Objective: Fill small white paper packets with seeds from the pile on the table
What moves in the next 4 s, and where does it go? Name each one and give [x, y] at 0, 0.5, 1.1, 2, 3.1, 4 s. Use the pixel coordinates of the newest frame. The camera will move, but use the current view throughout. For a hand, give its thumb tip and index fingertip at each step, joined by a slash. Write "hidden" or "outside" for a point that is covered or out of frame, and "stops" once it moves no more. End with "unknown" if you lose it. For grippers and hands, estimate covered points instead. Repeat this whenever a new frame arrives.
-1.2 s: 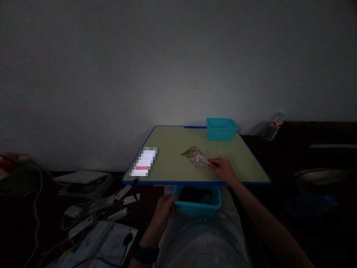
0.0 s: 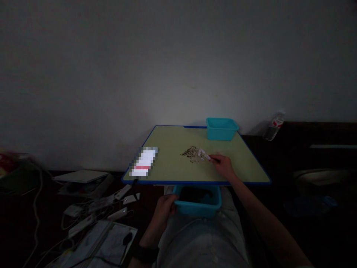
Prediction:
small white paper packet: [204, 155] [195, 153] [194, 155] [193, 156] stops
right hand: [211, 160]/[207, 157] [202, 156]/[199, 153] [201, 158]/[198, 155] [201, 159]/[197, 156] stops

